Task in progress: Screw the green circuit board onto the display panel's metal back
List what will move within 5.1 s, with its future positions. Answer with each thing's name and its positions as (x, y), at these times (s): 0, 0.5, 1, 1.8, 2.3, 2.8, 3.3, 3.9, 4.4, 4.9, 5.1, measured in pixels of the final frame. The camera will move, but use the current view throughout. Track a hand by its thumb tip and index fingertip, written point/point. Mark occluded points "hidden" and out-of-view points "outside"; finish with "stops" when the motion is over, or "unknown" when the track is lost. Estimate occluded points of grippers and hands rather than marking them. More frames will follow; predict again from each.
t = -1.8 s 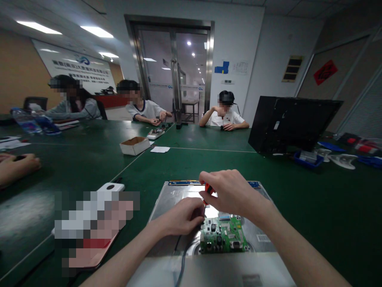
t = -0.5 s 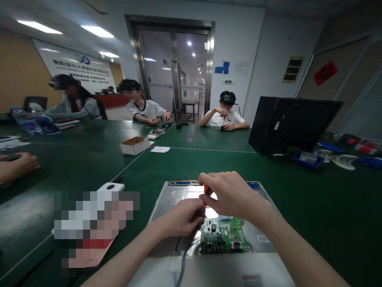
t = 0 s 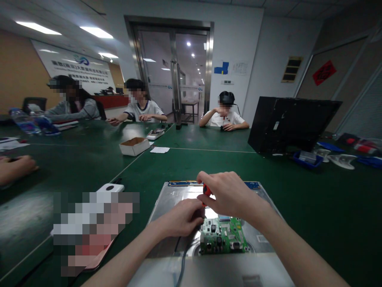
red and black screwdriver: (206, 195) (206, 195) (206, 195) (206, 195) (206, 195) (206, 194) (206, 194) (207, 194) (207, 194) (211, 190) (214, 187)
left hand: (199, 221)/(201, 220) (199, 221)/(203, 219) (198, 221)/(203, 219) (198, 221)/(201, 220) (197, 220)/(201, 219) (197, 221)/(201, 220) (198, 221)/(201, 221) (198, 221)/(200, 219) (198, 221)/(201, 220) (196, 216)/(200, 215) (197, 204)/(206, 202)
right hand: (202, 196)/(201, 187) (204, 194)/(201, 187) (205, 195)/(201, 188) (205, 195)/(201, 189) (206, 197)/(199, 189) (205, 197)/(200, 189) (203, 196)/(201, 188) (204, 197)/(201, 188) (205, 197)/(201, 189) (208, 192)/(206, 185) (210, 189)/(209, 182)

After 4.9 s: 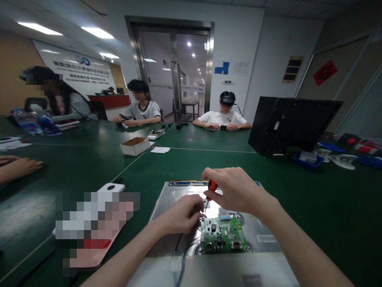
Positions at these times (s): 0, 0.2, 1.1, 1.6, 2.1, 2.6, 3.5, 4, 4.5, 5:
red and black screwdriver: (211, 190) (214, 186) (219, 188) (217, 191) (217, 195) stops
left hand: (196, 215)/(201, 215) (197, 204)/(206, 202) (193, 201)/(193, 206) (197, 248)/(204, 253) (200, 247)/(202, 252) (201, 254)/(207, 256) (196, 246)/(201, 252) (198, 247)/(204, 253) (199, 251)/(203, 254) (198, 249)/(202, 256)
right hand: (208, 192)/(207, 184) (210, 189)/(209, 182) (215, 190)/(214, 182) (211, 196)/(209, 186) (212, 199)/(210, 191) (212, 200)/(212, 192) (213, 200)/(211, 192) (213, 200)/(211, 193) (213, 201)/(211, 192) (212, 205)/(208, 193)

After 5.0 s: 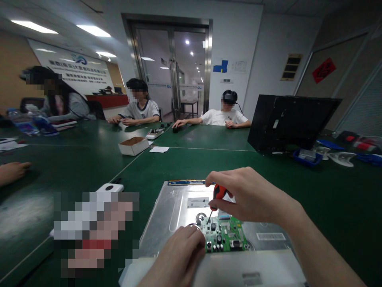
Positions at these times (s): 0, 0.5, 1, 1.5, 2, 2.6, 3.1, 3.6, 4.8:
red and black screwdriver: (218, 195) (213, 206) (210, 212) (204, 219) (202, 222) (207, 221) (207, 222) (206, 224) (208, 220)
left hand: (199, 248)/(203, 256) (198, 250)/(203, 255) (196, 252)/(204, 255) (198, 252)/(207, 253) (197, 252)/(206, 251) (198, 252)/(206, 253) (197, 253)/(205, 252) (197, 251)/(208, 249) (197, 250)/(206, 252)
right hand: (212, 204)/(208, 192) (209, 216)/(200, 203) (207, 223)/(195, 209) (201, 231)/(195, 219) (199, 229)/(200, 222) (205, 229)/(200, 221) (207, 230)/(199, 223) (203, 233)/(198, 222) (202, 229)/(200, 218)

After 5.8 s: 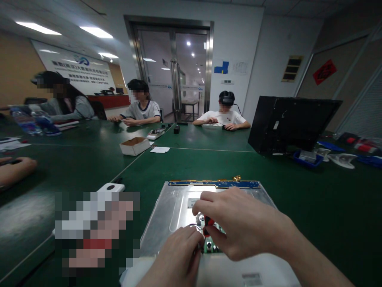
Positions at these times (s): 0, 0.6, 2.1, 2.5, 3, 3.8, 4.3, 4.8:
right hand: (210, 233)/(199, 224) (207, 230)/(201, 221) (213, 229)/(204, 222) (206, 227)/(199, 218) (207, 225)/(199, 218) (206, 227)/(195, 214) (206, 225)/(196, 211) (204, 224)/(197, 211)

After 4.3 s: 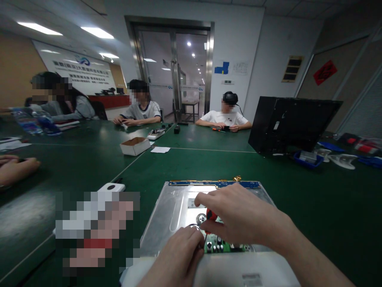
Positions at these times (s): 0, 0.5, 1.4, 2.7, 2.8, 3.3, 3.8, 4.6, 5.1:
right hand: (207, 225)/(196, 211) (204, 224)/(197, 211) (209, 228)/(199, 216) (204, 229)/(208, 219) (209, 231)/(207, 221) (205, 225)/(207, 220) (212, 229)/(206, 222) (210, 228)/(201, 221) (211, 230)/(203, 223)

